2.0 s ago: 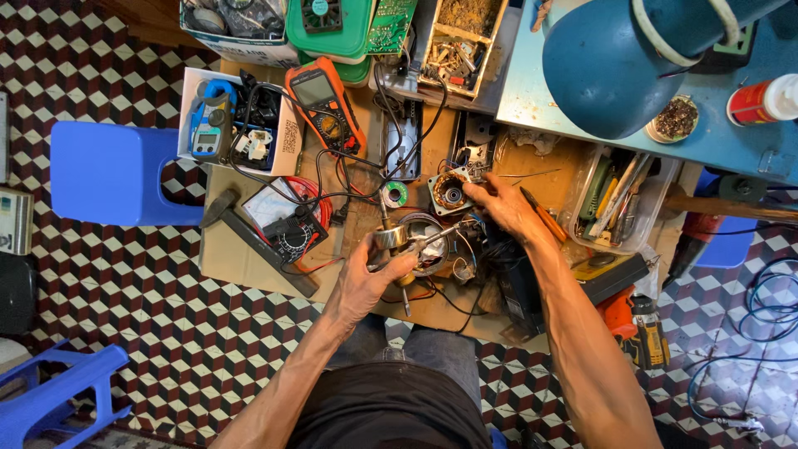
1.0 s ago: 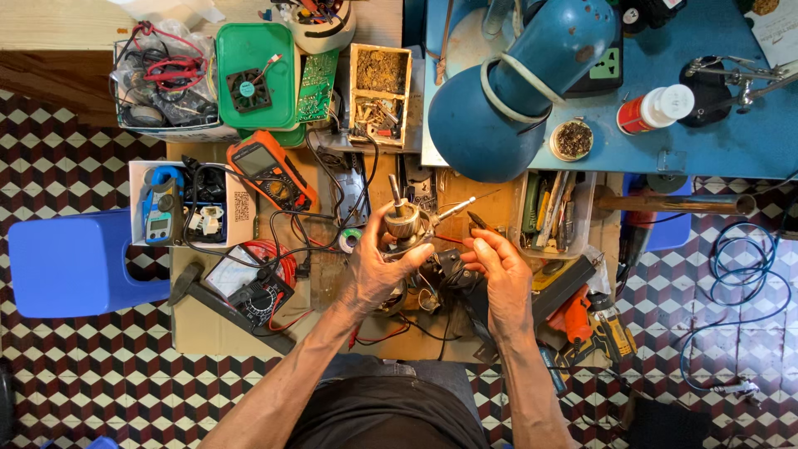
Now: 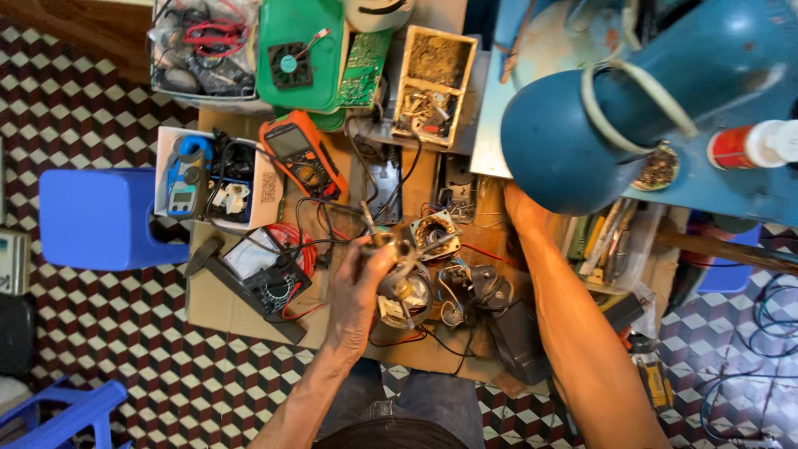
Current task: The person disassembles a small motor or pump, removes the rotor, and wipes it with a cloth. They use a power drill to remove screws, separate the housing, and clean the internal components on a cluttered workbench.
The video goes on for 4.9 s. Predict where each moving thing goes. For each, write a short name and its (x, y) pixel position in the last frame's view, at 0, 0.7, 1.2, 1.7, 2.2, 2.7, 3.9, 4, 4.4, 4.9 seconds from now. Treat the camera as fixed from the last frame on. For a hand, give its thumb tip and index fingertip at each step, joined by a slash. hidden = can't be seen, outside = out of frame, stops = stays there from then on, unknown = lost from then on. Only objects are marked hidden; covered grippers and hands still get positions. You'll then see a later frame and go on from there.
metal rotor with shaft: (378, 242) (439, 249) (455, 264) (451, 261) (445, 249) (439, 253) (476, 273) (477, 275) (481, 276) (474, 276)
round metal motor end housing: (395, 252) (445, 272) (455, 283) (451, 281) (447, 271) (442, 264) (453, 277) (452, 276) (453, 276) (449, 283)
crumpled white cloth: hidden (489, 252) (502, 270) (514, 269) (507, 268) (513, 288) (502, 300) (502, 306) (500, 311) (491, 310)
left hand: (383, 253)/(388, 240) (437, 242)/(452, 247) (458, 251)/(469, 266) (468, 280)/(448, 243) (445, 240)/(457, 255) (433, 230)/(452, 249) (475, 304)/(486, 242) (474, 310)/(491, 232) (456, 323)/(480, 234) (450, 322)/(482, 244)
right hand: (512, 165)/(520, 158) (491, 272)/(482, 250) (497, 279)/(491, 263) (518, 253)/(516, 253) (507, 261)/(501, 266) (535, 276)/(513, 270) (469, 284)/(489, 261) (474, 289)/(488, 268) (479, 291)/(492, 273) (471, 290)/(481, 277)

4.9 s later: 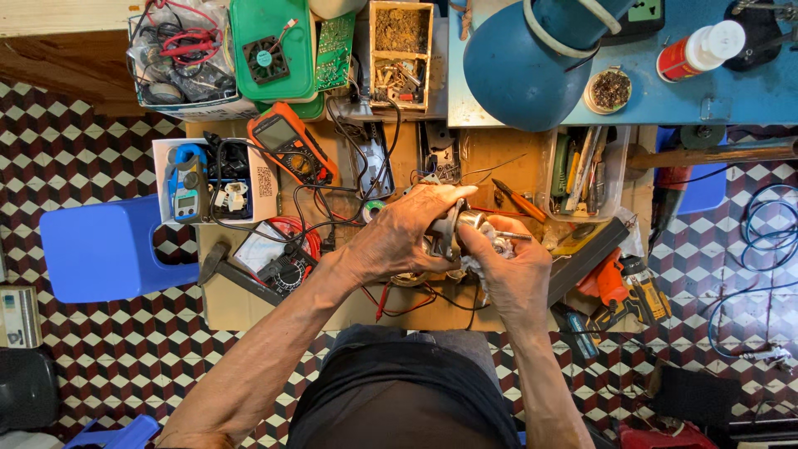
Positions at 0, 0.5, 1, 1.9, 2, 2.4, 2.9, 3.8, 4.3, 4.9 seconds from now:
metal rotor with shaft: (470, 223) (474, 227) (475, 229) (490, 224) (489, 221) (484, 215) (484, 212) (466, 208) (469, 210) (472, 212)
round metal motor end housing: (448, 231) (450, 228) (449, 230) (466, 216) (461, 215) (452, 205) (453, 198) (429, 203) (435, 206) (438, 206)
crumpled white cloth: (490, 247) (482, 269) (483, 273) (493, 274) (486, 274) (484, 269) (479, 266) (460, 262) (464, 265) (466, 266)
left hand: (455, 267)/(471, 187) (454, 271)/(461, 190) (460, 274)/(457, 196) (474, 269)/(460, 176) (474, 258)/(462, 173) (461, 233)/(456, 191) (464, 214)/(457, 178) (397, 185)/(437, 178) (413, 193)/(448, 186) (423, 195)/(450, 184)
right hand: (469, 235)/(477, 224) (482, 227)/(471, 221) (485, 233)/(475, 230) (503, 214)/(483, 210) (494, 217)/(476, 216) (493, 222)/(481, 216) (493, 221)/(480, 209) (464, 220)/(474, 206) (473, 219)/(476, 207) (479, 218)/(471, 210)

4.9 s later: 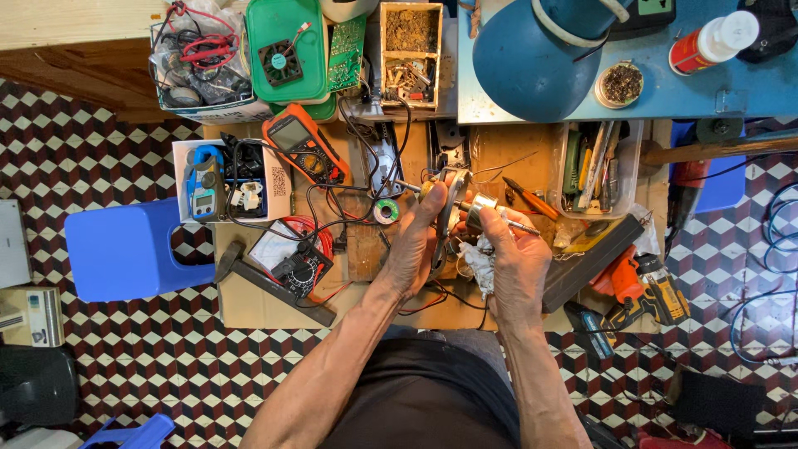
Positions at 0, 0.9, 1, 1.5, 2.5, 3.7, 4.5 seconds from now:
metal rotor with shaft: (483, 208) (482, 208) (481, 207) (484, 208) (484, 211) (521, 207) (517, 207)
round metal motor end housing: (449, 203) (448, 202) (449, 202) (450, 200) (450, 202) (481, 195) (476, 193)
crumpled white cloth: (478, 262) (475, 260) (477, 260) (479, 262) (480, 264) (513, 263) (510, 265)
left hand: (434, 191)/(460, 181) (435, 191)/(457, 178) (435, 192)/(457, 179) (436, 192)/(455, 177) (439, 195)/(461, 180) (497, 218)/(477, 166) (481, 212)/(468, 165)
right hand: (490, 214)/(482, 207) (488, 212)/(481, 201) (491, 210)/(483, 201) (493, 211)/(485, 202) (492, 215)/(486, 206) (534, 213)/(514, 210) (531, 214)/(512, 210)

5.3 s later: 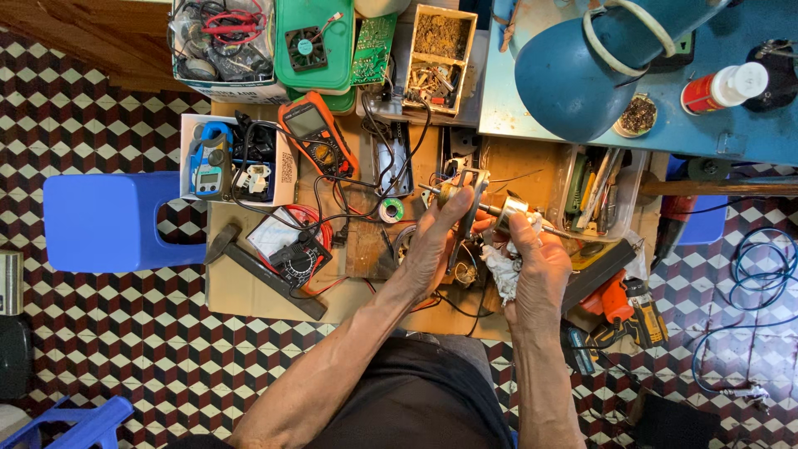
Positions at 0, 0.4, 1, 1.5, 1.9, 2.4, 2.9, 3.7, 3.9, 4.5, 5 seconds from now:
metal rotor with shaft: (512, 215) (506, 211) (502, 215) (508, 219) (526, 222) (533, 222) (540, 225) (519, 238) (513, 246) (487, 250) (490, 193)
round metal motor end housing: (464, 201) (460, 200) (458, 197) (463, 198) (469, 196) (461, 189) (351, 216) (372, 235) (367, 238) (359, 244) (359, 244)
crumpled white cloth: (504, 267) (497, 266) (493, 264) (495, 268) (514, 269) (519, 271) (536, 272) (516, 284) (509, 294) (484, 304) (499, 273)
left hand: (458, 200)/(474, 198) (456, 197)/(470, 195) (456, 199)/(471, 196) (463, 207)/(469, 190) (472, 208)/(474, 186) (459, 194)/(468, 185) (364, 219)/(351, 209) (354, 235)/(353, 220) (343, 236)/(340, 217) (469, 267)/(477, 227) (492, 198)/(496, 182)
right hand: (520, 220)/(506, 215) (513, 218)/(501, 217) (507, 221)/(493, 220) (510, 224)/(498, 222) (533, 226)/(520, 229) (540, 224)/(528, 226) (563, 226)/(549, 226) (540, 237)/(527, 239) (536, 247)/(524, 249) (513, 255)/(494, 255) (520, 227)/(490, 232)

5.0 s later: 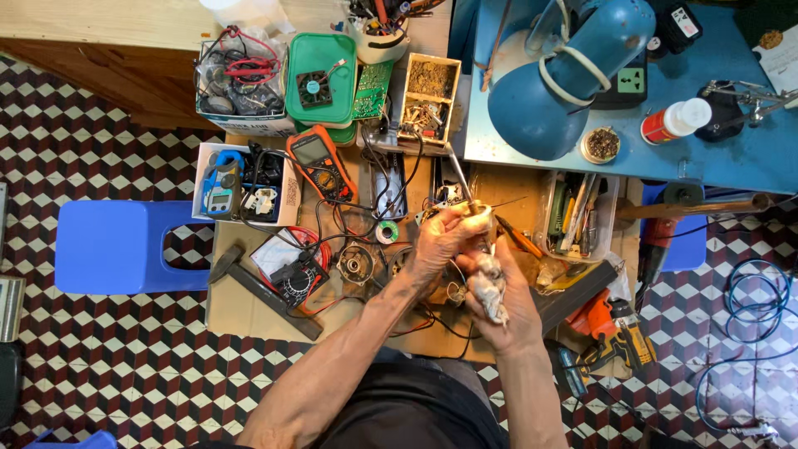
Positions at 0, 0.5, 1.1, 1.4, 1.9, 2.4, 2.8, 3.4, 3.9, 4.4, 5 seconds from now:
metal rotor with shaft: (478, 215) (474, 227) (505, 239) (508, 249) (497, 252) (494, 265) (503, 259) (501, 264) (490, 258) (474, 264) (469, 251)
crumpled white cloth: (487, 289) (506, 212) (522, 225) (528, 235) (520, 246) (516, 254) (529, 254) (523, 255) (518, 249) (502, 253) (501, 242)
left hand: (479, 218)/(483, 205) (478, 231)/(472, 213) (486, 226)/(506, 235) (489, 231)/(516, 249) (500, 268)/(487, 235) (479, 243)/(500, 261) (507, 275)/(499, 243) (486, 249)/(499, 255) (498, 274)/(491, 241) (482, 271)/(488, 257) (484, 266)/(472, 235)
right hand: (505, 246)/(479, 251) (521, 196)/(513, 197) (525, 231)/(511, 217) (531, 238)/(523, 223) (522, 242)/(517, 239) (518, 255)/(512, 244) (530, 250)/(523, 246) (527, 260)/(523, 251) (519, 250)/(513, 244) (504, 257)/(502, 236) (504, 248)/(509, 226)

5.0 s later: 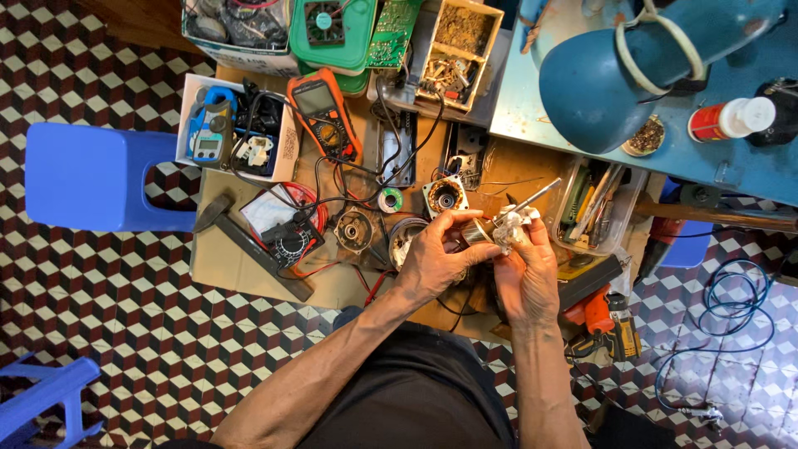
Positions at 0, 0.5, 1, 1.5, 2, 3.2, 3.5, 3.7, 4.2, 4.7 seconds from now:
metal rotor with shaft: (476, 232) (483, 194) (490, 186) (500, 187) (492, 186) (474, 183) (475, 171) (480, 175) (488, 180) (501, 185)
crumpled white cloth: (511, 226) (516, 219) (520, 226) (520, 225) (523, 217) (534, 225) (513, 212) (502, 206) (507, 206) (514, 218)
left hand: (492, 251)/(482, 215) (497, 214)/(491, 170) (493, 203)/(504, 160) (501, 208)/(515, 161) (506, 208)/(498, 166) (458, 163)/(476, 182) (457, 162)/(473, 171) (462, 172)/(476, 172) (484, 176)/(476, 170) (485, 189)/(497, 179)
right hand: (515, 233)/(522, 209) (537, 208)/(525, 195) (532, 180)/(518, 176) (534, 180)/(523, 179) (542, 182)/(520, 180) (565, 198)/(547, 194) (533, 217)/(531, 206) (519, 205)/(517, 197) (493, 209)/(500, 205) (516, 212)/(509, 203)

